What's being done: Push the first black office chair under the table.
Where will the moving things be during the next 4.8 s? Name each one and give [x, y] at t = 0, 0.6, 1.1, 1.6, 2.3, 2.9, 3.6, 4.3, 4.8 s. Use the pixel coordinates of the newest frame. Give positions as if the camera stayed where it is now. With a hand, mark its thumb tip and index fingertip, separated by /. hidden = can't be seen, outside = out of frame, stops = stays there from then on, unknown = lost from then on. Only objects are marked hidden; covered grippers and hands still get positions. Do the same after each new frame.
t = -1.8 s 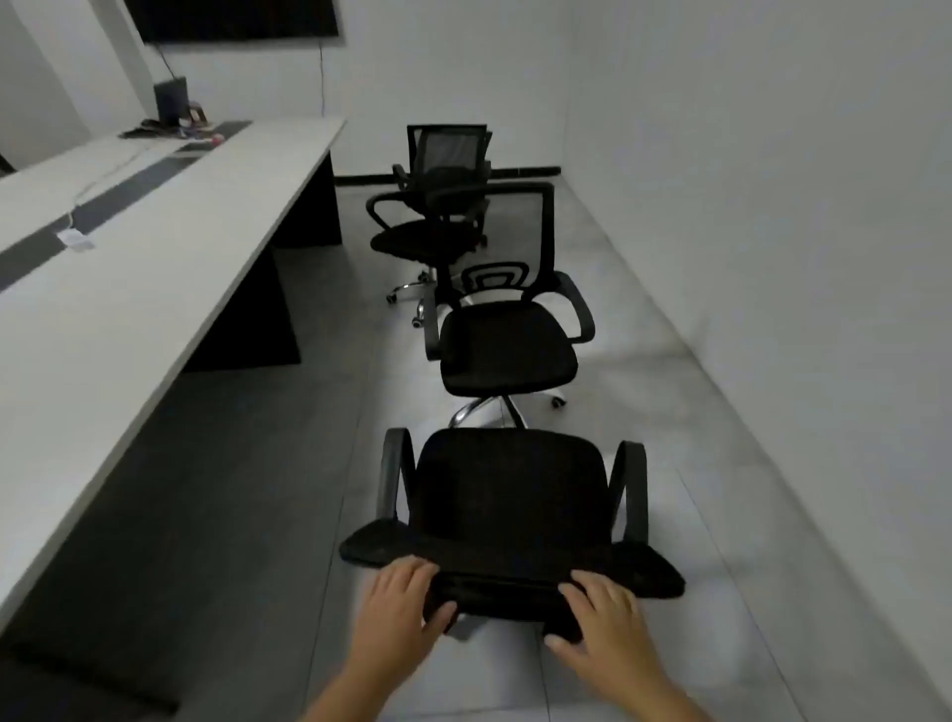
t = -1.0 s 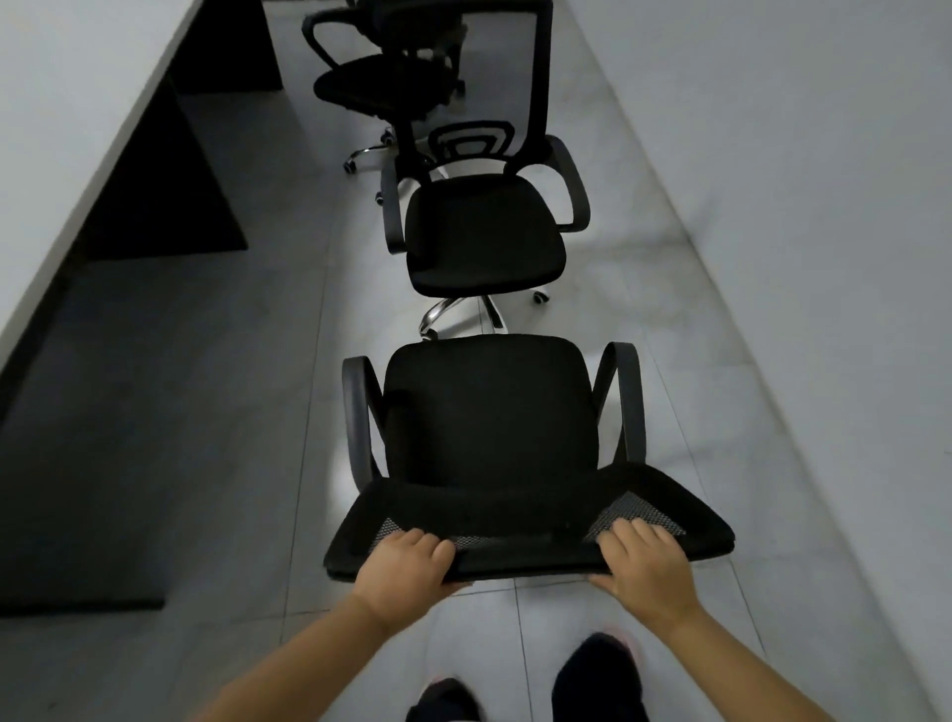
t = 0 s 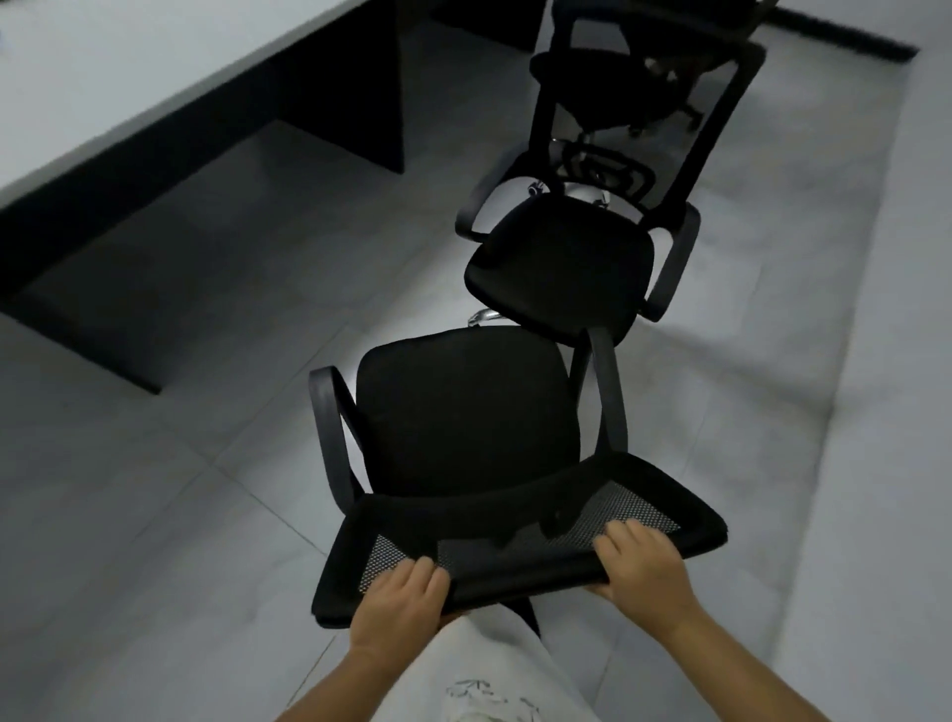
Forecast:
black office chair with black base: [488, 469] [542, 481] [564, 483] [413, 412] [248, 256] [158, 173] [108, 147] stops
left hand: [466, 591]/[437, 589] [540, 629]/[510, 626] [602, 596]/[565, 626] [459, 500]/[430, 522] [268, 355]/[225, 342] [181, 246]/[139, 228] [110, 225]/[67, 203] [113, 230]/[78, 207] [119, 220]/[65, 185]
right hand: [575, 592]/[601, 550] [641, 565]/[649, 552] [664, 520]/[673, 511] [535, 447]/[528, 409] [350, 295]/[334, 273] [249, 198]/[229, 166] [143, 143]/[144, 125] [139, 152]/[165, 142] [125, 134]/[167, 143]

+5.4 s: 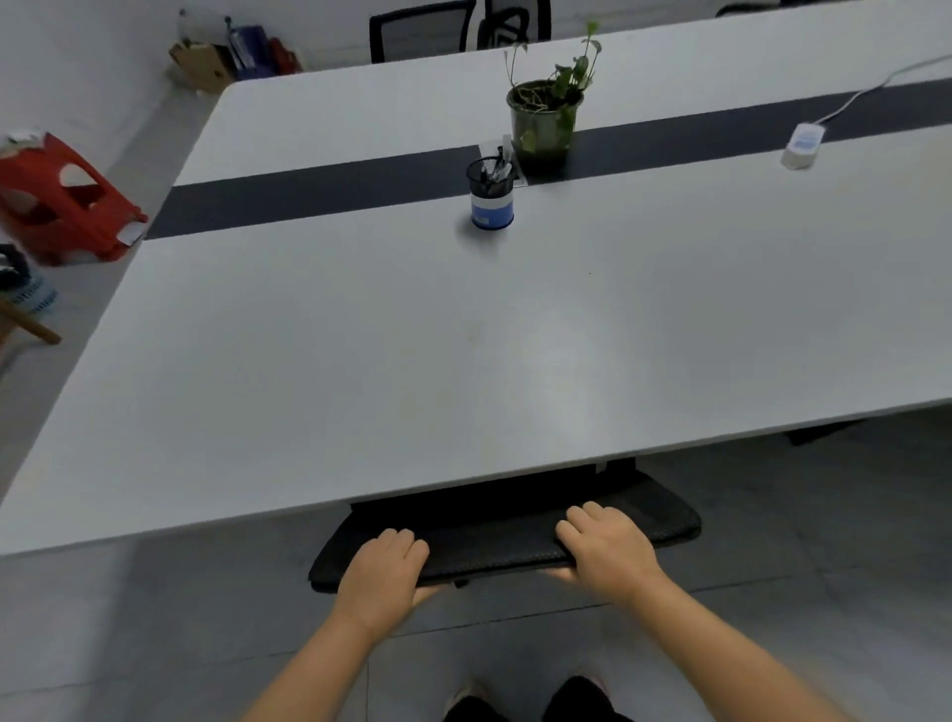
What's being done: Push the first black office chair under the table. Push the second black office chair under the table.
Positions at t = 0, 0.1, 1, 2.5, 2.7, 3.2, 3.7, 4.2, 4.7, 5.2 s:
black office chair with black base: [498, 529] [499, 532] [567, 526] stops
left hand: [445, 605]/[421, 564] [459, 594]/[425, 577] outside unknown
right hand: [535, 564]/[572, 549] [538, 574]/[576, 554] outside unknown

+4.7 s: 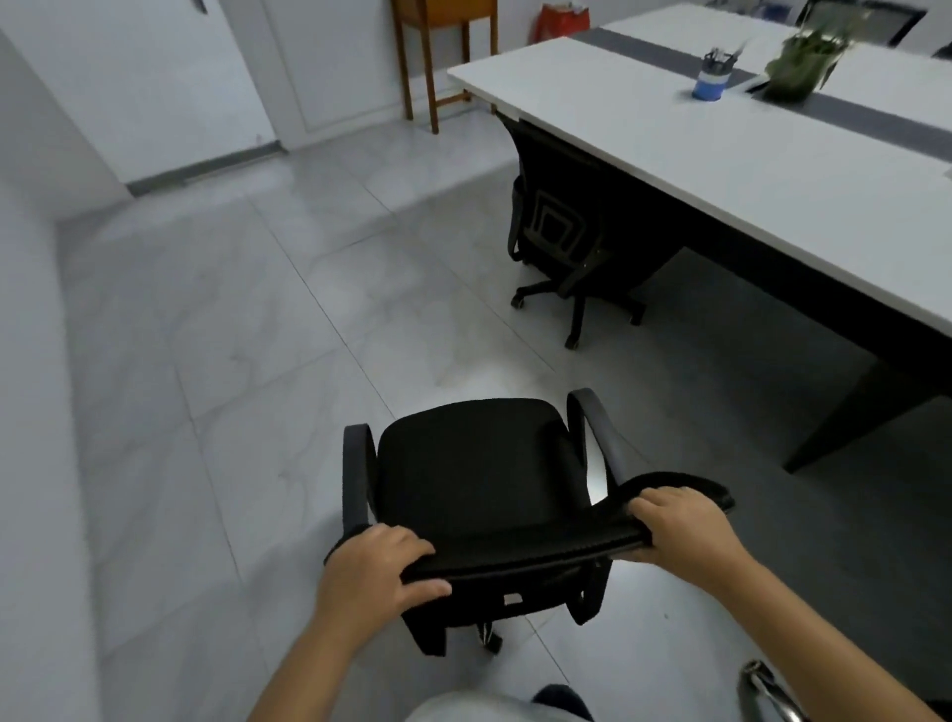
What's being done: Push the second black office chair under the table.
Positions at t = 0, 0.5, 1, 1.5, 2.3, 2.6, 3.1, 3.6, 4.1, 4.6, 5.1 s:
black office chair with chrome base: [491, 514] [492, 496] [482, 460] [514, 458] [624, 428] [679, 404] [756, 359] [787, 327] [781, 323] [799, 303] [813, 270]
left hand: [449, 551]/[434, 571] [458, 521]/[419, 529] [384, 439]/[370, 425] [444, 401]/[419, 392] [615, 363]/[572, 362] [692, 346]/[638, 348] [786, 298]/[726, 304] [795, 265]/[746, 268] [784, 282]/[729, 289] [810, 265]/[752, 272] [808, 228]/[760, 232]
right hand: [603, 540]/[641, 535] [554, 545]/[601, 542] [475, 473]/[503, 518] [518, 460]/[548, 509] [681, 455]/[713, 476] [755, 427]/[798, 437] [857, 357]/[890, 379] [868, 323]/[883, 352] [862, 317]/[887, 357] [872, 311]/[911, 334] [863, 272]/[888, 305]

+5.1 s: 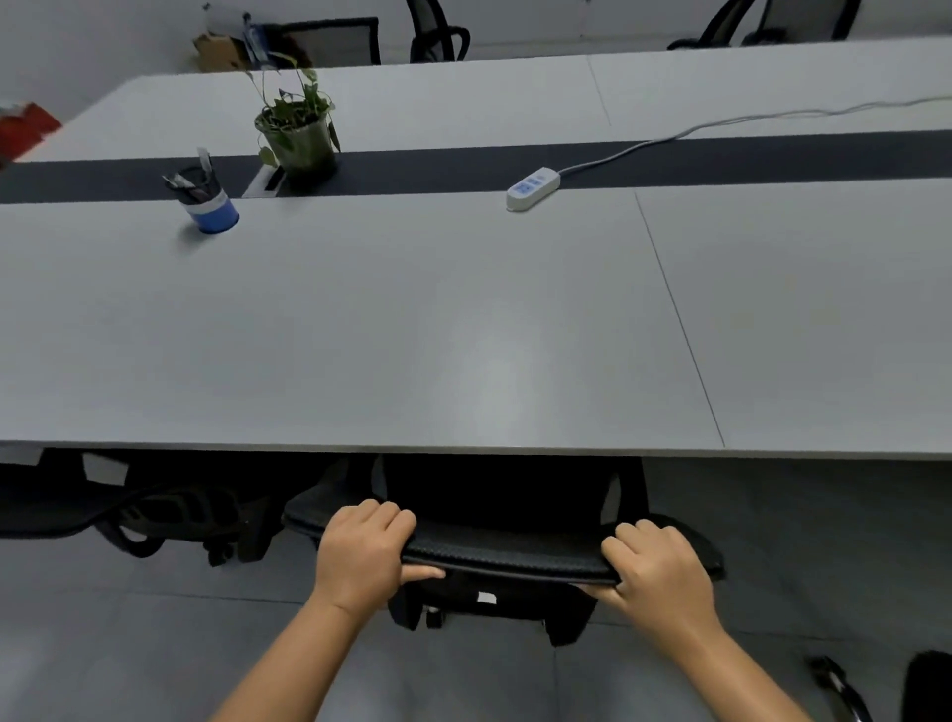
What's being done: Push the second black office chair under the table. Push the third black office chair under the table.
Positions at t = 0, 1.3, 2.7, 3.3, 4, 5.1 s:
black office chair with chrome base: [503, 539] [508, 510] stops
left hand: [454, 544]/[397, 538] [649, 611]/[678, 594] unknown
right hand: [567, 557]/[623, 567] [699, 635]/[701, 611] unknown

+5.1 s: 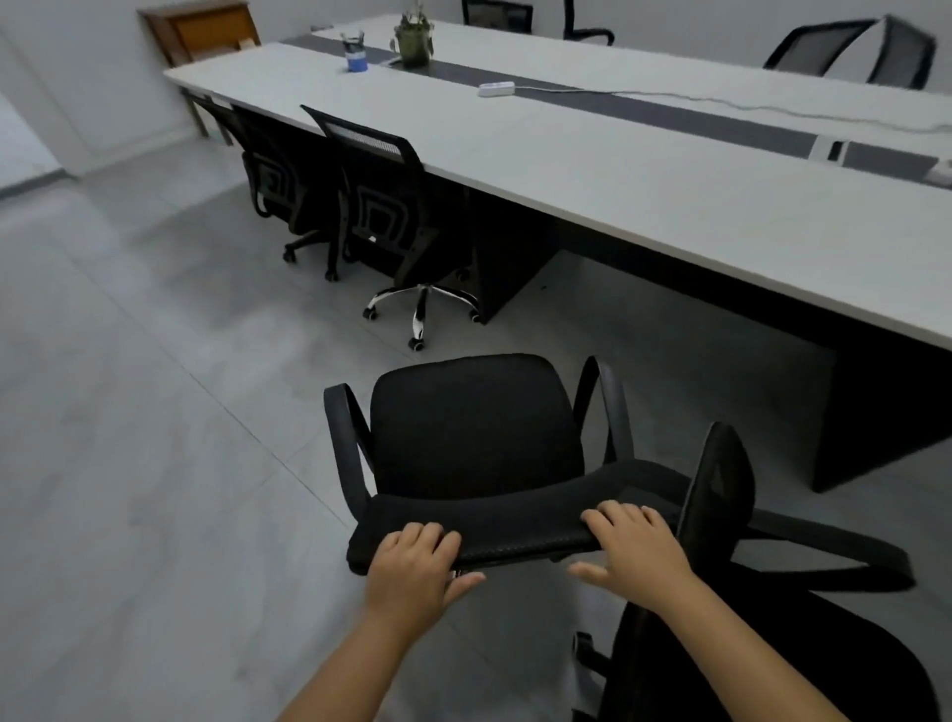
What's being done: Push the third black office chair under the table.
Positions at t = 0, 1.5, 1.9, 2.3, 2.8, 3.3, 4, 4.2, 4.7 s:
black office chair with chrome base: [488, 469] [526, 375] [530, 351] [532, 322] [521, 293] [524, 282] [535, 272] [530, 269] [619, 323]
left hand: [480, 550]/[449, 561] [417, 362]/[412, 331] [449, 278]/[431, 278] [458, 238]/[442, 241] [435, 242]/[443, 203] [472, 184]/[458, 187] [503, 186]/[487, 186] [503, 180]/[491, 196] [505, 230]/[526, 225]
right hand: [560, 556]/[572, 505] [513, 344]/[545, 375] [518, 314]/[545, 344] [514, 285]/[544, 304] [501, 244]/[528, 245] [520, 218]/[546, 227] [552, 217]/[578, 234] [551, 227]/[577, 236] [530, 284]/[551, 295]

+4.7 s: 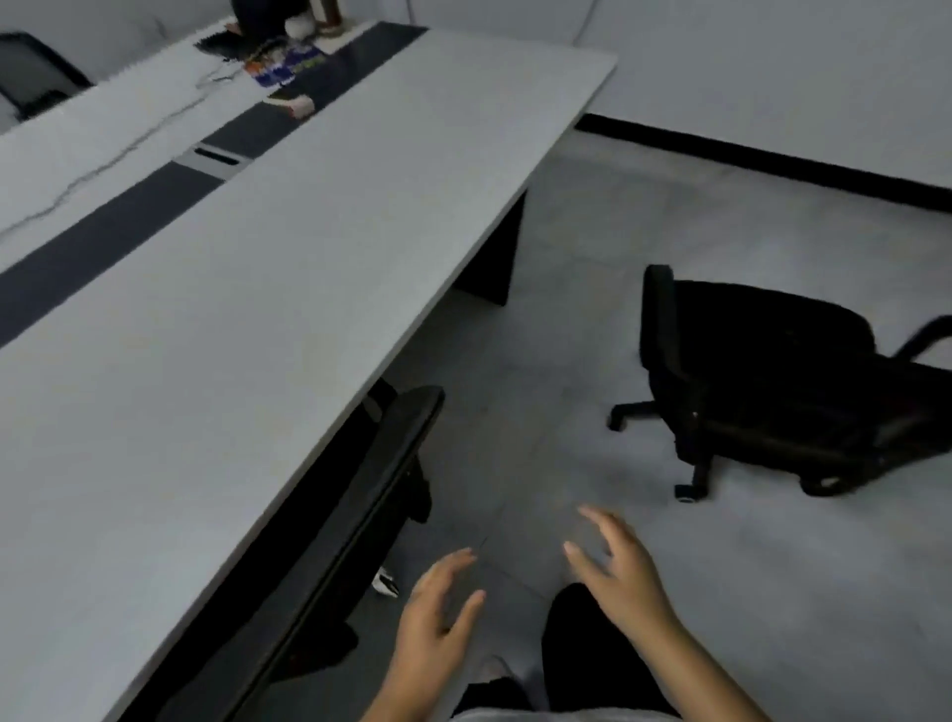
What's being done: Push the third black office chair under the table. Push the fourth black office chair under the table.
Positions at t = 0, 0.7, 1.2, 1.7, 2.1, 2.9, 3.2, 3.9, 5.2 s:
black office chair with black base: [781, 387] [781, 387] [781, 387] [930, 359] outside [929, 288] [884, 243] [808, 233] [615, 283]
left hand: [498, 596]/[489, 547] outside outside outside outside outside outside outside [705, 306]/[700, 281]
right hand: [566, 537]/[575, 500] outside outside outside outside outside outside [934, 156]/[921, 152] [728, 217]/[734, 209]

